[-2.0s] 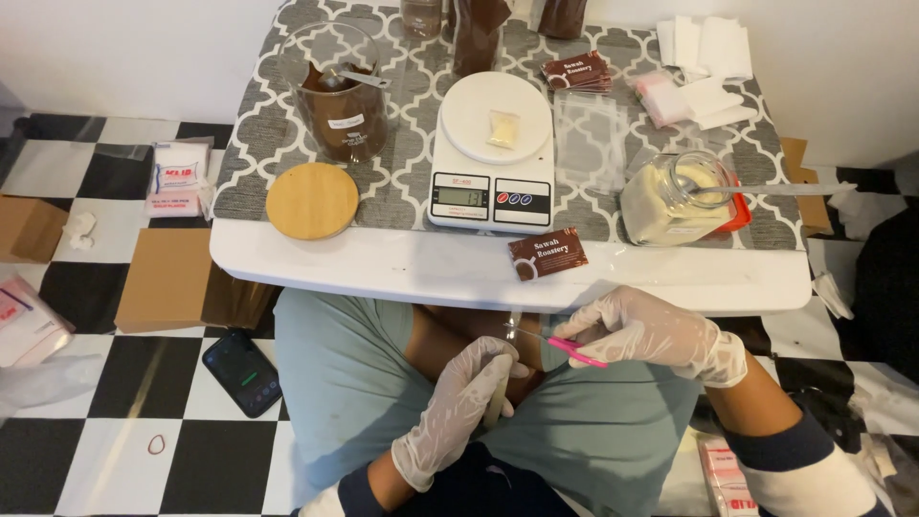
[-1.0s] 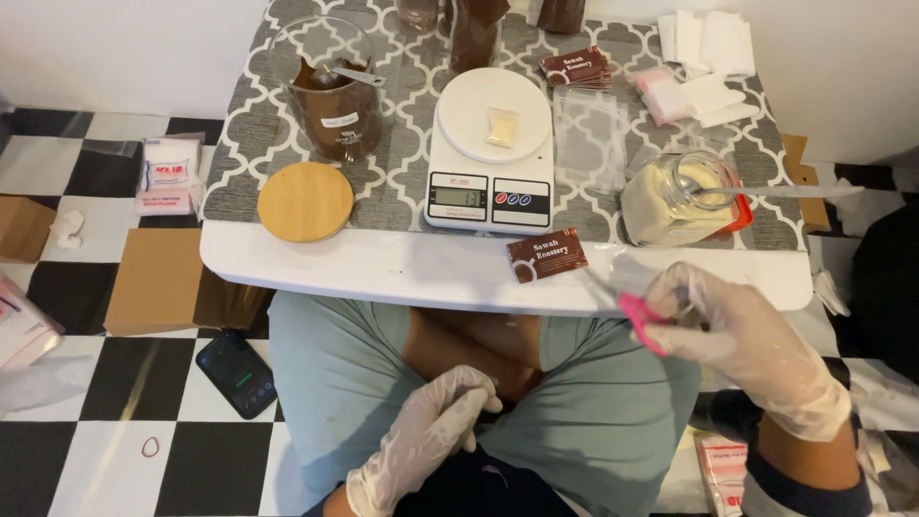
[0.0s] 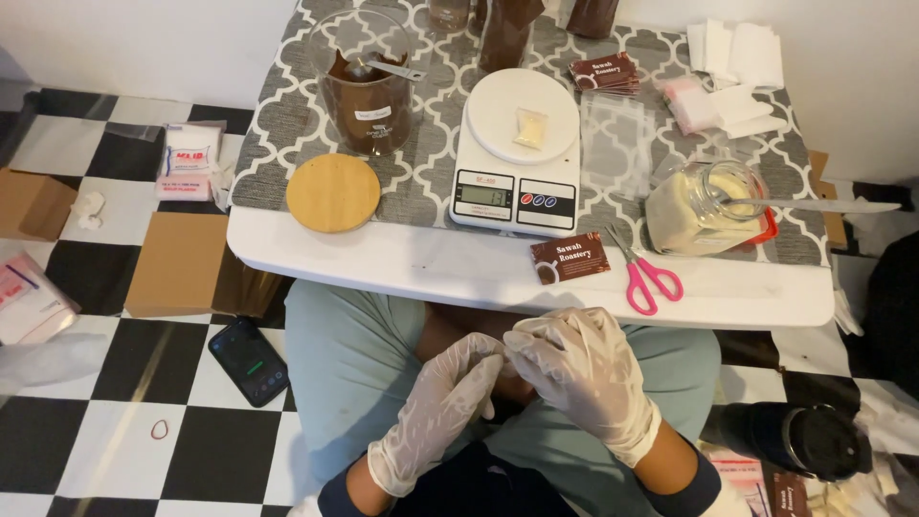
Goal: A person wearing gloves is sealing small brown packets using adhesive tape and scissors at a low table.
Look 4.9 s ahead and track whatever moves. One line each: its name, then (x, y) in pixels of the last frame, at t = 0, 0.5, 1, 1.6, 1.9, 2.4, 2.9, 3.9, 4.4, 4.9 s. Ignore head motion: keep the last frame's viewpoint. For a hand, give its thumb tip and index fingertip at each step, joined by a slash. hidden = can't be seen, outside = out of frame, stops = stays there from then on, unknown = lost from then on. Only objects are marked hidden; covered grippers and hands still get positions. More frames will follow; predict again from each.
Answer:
pink-handled scissors: (639, 269) (639, 269) (639, 269) (639, 269) (639, 269) (637, 271) (656, 283) (536, 369) (539, 374) (791, 316)
roll of clear tape: hidden (502, 372) (495, 382) (493, 385) (489, 387) (488, 388) (486, 391) (477, 390) (472, 418) (569, 427)
left hand: (495, 364)/(510, 366) (494, 412)/(485, 333) (501, 387)/(501, 353) (504, 389)/(497, 349) (497, 379)/(503, 355) (497, 374)/(503, 359) (496, 374)/(503, 357) (483, 357)/(497, 364) (483, 384)/(495, 388) (563, 444)/(573, 449)
right hand: (515, 348)/(513, 333) (528, 339)/(526, 335) (519, 306)/(522, 293) (522, 299)/(536, 234) (517, 289)/(522, 228) (652, 300)/(664, 282) (644, 305)/(664, 298) (557, 390)/(536, 365) (557, 389)/(541, 372) (777, 339)/(794, 337)

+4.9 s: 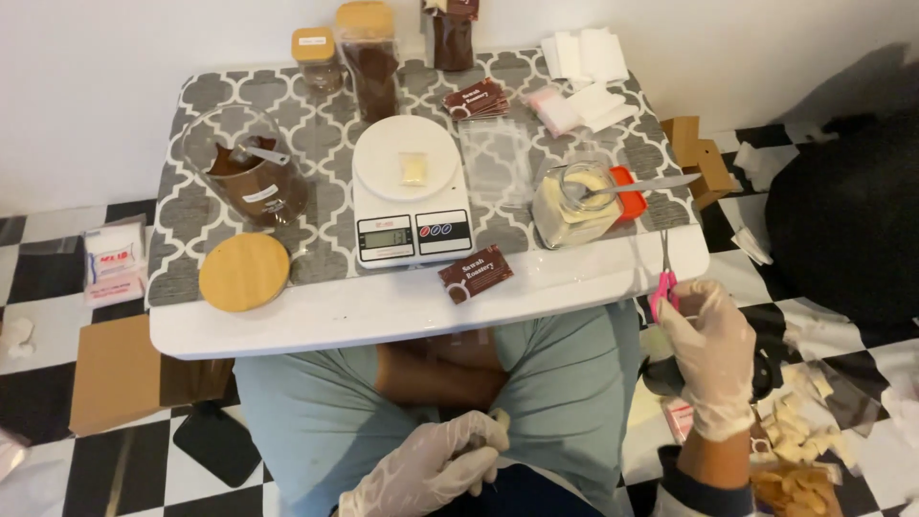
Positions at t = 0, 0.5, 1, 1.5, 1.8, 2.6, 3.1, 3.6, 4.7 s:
pink-handled scissors: (665, 284) (660, 239) (661, 250) stops
roll of clear tape: (495, 435) (573, 363) (593, 343) (631, 351) (674, 268) (643, 238) stops
brown Sawah Roastery label card: (475, 273) (475, 273) (475, 273) (475, 273) (475, 273) (475, 273) (475, 273) (480, 285) (456, 401)
left hand: (487, 453)/(500, 455) (570, 364)/(588, 353) (597, 350)/(611, 341) (537, 321)/(533, 269) (415, 334)/(421, 293) (243, 377)/(260, 344) (260, 392)/(240, 375) (296, 395)/(306, 378) (439, 396)/(455, 381)
right hand: (658, 308)/(673, 301) (662, 247)/(667, 241) (606, 359)/(568, 320) (648, 351)/(636, 324) (702, 277)/(696, 259) (597, 237)/(595, 218) (468, 193)/(464, 186) (506, 290)/(487, 246) (479, 363)/(478, 346)

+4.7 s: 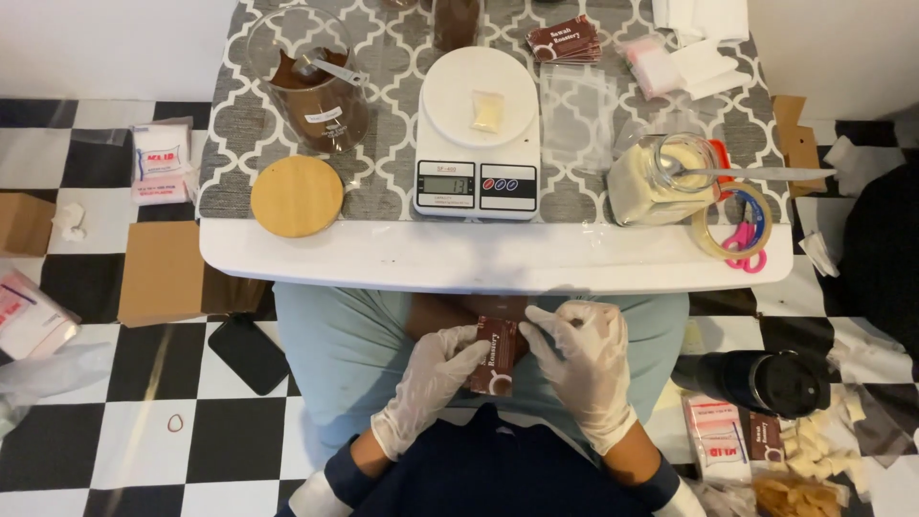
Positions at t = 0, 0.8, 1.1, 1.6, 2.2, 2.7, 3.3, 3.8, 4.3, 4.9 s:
brown Sawah Roastery label card: (495, 356) (490, 343) (492, 341) (498, 337) (507, 307) (507, 315) (575, 351) (519, 349) stops
left hand: (482, 349)/(497, 336) (493, 330)/(496, 316) (490, 326)/(492, 313) (491, 324)/(509, 307) (492, 313)/(489, 300) (493, 330)/(484, 317) (488, 358)/(497, 342) (507, 325)/(520, 323) (526, 310)/(525, 312) (529, 301)/(529, 306)
right hand: (529, 324)/(534, 306) (501, 309)/(508, 307) (504, 310)/(504, 306) (501, 332)/(510, 294) (579, 354)/(593, 305) (526, 376)/(539, 333) (609, 345)/(607, 333) (553, 329)/(560, 313) (535, 311)/(543, 307) (539, 312)/(539, 307)

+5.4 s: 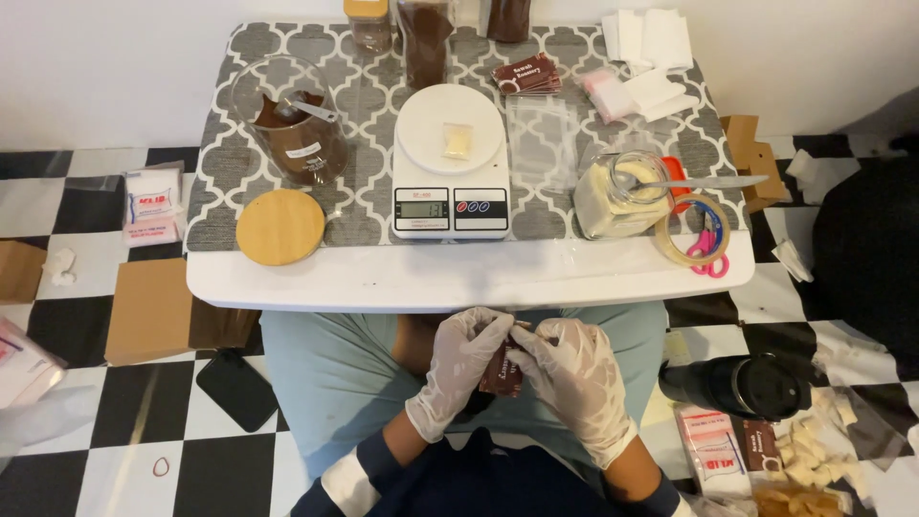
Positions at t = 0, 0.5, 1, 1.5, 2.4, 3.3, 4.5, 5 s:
brown Sawah Roastery label card: (503, 365) (516, 360) (475, 195) (534, 225) (579, 235) (593, 265) (588, 233) (591, 246)
clear bag of ground coffee: (427, 46) (427, 46) (427, 46) (427, 46) (433, 40) (567, 213) (575, 225) (567, 236)
left hand: (504, 323)/(513, 327) (506, 320)/(507, 332) (427, 200)/(433, 172) (440, 248)/(440, 203) outside (557, 170)/(551, 178) (593, 220)/(586, 209) (596, 232)/(592, 217)
right hand: (516, 351)/(517, 326) (594, 344)/(585, 335) (516, 298)/(508, 250) (558, 257)/(565, 245) (604, 257)/(610, 260) (623, 283)/(625, 272) (594, 249)/(607, 232) (607, 257)/(627, 250)

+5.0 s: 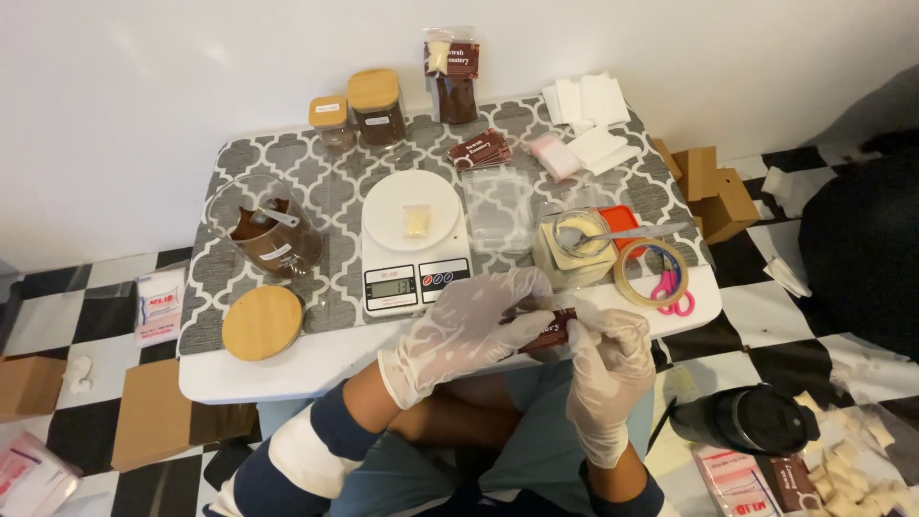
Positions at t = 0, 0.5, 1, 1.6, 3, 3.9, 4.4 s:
brown Sawah Roastery label card: (547, 330) (548, 344) (550, 359) (545, 343) (571, 330) (547, 383) (536, 373)
clear bag of ground coffee: (534, 313) (531, 332) (529, 346) (527, 332) (565, 341) (546, 372) (537, 366)
left hand: (539, 326)/(537, 309) (542, 345)/(558, 325) (532, 357)/(543, 335) (537, 344)/(536, 314) (517, 332)/(521, 326) (514, 392)/(525, 328) (505, 374)/(540, 315)
right hand: (572, 333)/(586, 326) (573, 348)/(584, 338) (566, 364)/(564, 357) (567, 336)/(561, 332) (617, 322)/(623, 309) (583, 338)/(583, 328) (570, 332)/(568, 329)

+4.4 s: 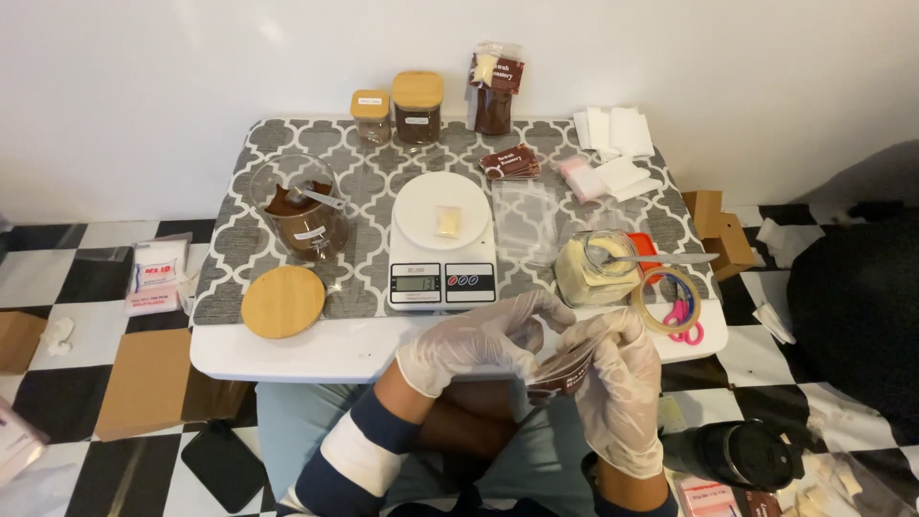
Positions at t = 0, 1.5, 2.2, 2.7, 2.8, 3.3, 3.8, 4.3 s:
brown Sawah Roastery label card: (561, 376) (576, 298) (576, 296) (578, 293) (579, 292) (571, 300) stops
clear bag of ground coffee: (560, 371) (572, 296) (573, 294) (574, 297) (575, 298) (569, 300) (565, 300) (559, 300)
left hand: (532, 374)/(567, 322) (550, 275)/(548, 266) (575, 276)/(587, 239) (579, 275)/(595, 228) (584, 273)/(595, 223) (565, 279)/(564, 217) (553, 286)/(553, 225) (497, 289)/(499, 237)
right hand: (601, 340)/(597, 337) (595, 288)/(604, 266) (590, 282)/(589, 281) (596, 277)/(614, 254) (595, 278)/(609, 258) (590, 290)/(616, 258) (599, 296)/(621, 265) (636, 297)/(624, 271)

